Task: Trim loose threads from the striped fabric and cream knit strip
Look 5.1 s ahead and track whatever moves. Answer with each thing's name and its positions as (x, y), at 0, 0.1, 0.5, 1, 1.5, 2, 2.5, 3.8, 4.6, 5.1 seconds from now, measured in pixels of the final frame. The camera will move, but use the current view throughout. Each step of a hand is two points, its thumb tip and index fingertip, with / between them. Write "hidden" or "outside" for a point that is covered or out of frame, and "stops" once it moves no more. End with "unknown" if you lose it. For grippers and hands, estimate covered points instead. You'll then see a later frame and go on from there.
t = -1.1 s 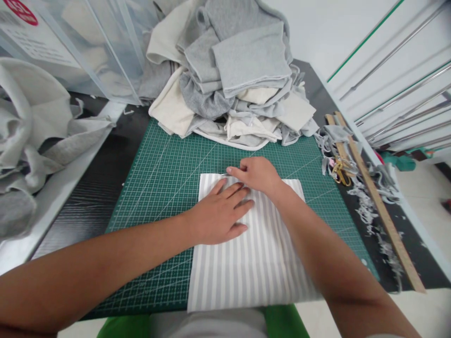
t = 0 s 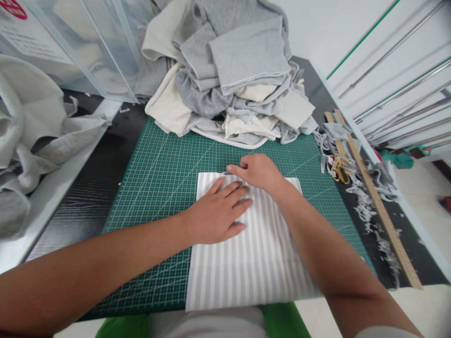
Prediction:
right hand: (229, 167)/(247, 176) (228, 167)/(247, 176) (226, 167)/(242, 176) (226, 167)/(241, 175) (227, 167)/(243, 176) (223, 167)/(240, 175) (223, 168)/(239, 175) (221, 166)/(238, 175) (219, 167)/(234, 173) (221, 167)/(238, 175)

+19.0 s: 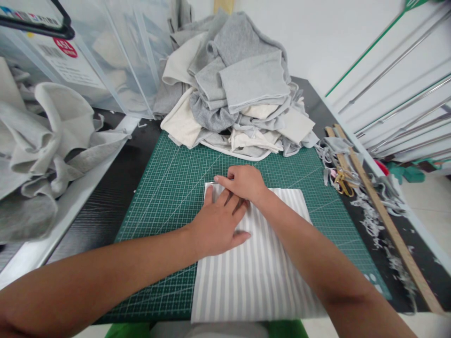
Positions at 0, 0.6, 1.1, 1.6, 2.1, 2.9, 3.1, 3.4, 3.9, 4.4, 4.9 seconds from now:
blue thread snips: (221, 180) (218, 181) (219, 181) (218, 180) (218, 181) (216, 182) (216, 181) (212, 183) (213, 179) (223, 167) (225, 172)
left hand: (251, 234)/(249, 202) (250, 234)/(249, 202) (251, 234)/(249, 202) (252, 234)/(249, 201) (251, 234)/(248, 201) (251, 235)/(249, 202) (251, 234)/(248, 201) (250, 234)/(249, 201) (250, 234)/(249, 202) (250, 233)/(249, 202) (256, 301)/(260, 254)
right hand: (216, 177)/(231, 183) (213, 178)/(230, 183) (213, 177)/(229, 182) (213, 177)/(229, 182) (213, 178)/(230, 182) (211, 178)/(227, 182) (211, 178)/(227, 182) (208, 179)/(223, 181) (209, 174)/(224, 180) (221, 160)/(231, 175) (216, 168)/(226, 174)

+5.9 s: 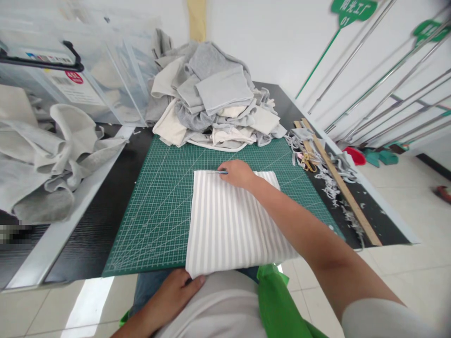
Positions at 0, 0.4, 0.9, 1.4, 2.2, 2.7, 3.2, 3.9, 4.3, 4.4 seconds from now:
grey and white striped fabric: (237, 218) (235, 228) (196, 231) (190, 228) (193, 226) (195, 226) (193, 228) (192, 224) stops
blue thread snips: (219, 172) (229, 172) (266, 196) (259, 216) (256, 200) (264, 207) (257, 201) (260, 178) stops
left hand: (207, 274)/(211, 278) (189, 291)/(197, 293) (114, 204)/(110, 203) (176, 193)/(176, 179) (181, 208)/(181, 189) (140, 231)/(137, 208) (144, 249)/(139, 222) (237, 233)/(242, 210) (261, 216)/(264, 198) (260, 215)/(264, 199)
right hand: (222, 174)/(219, 171) (233, 174)/(231, 174) (264, 199)/(267, 204) (254, 216)/(257, 214) (251, 201)/(248, 192) (259, 208)/(262, 205) (259, 204)/(258, 206) (259, 170)/(267, 183) (260, 169)/(271, 181) (262, 172)/(274, 183)

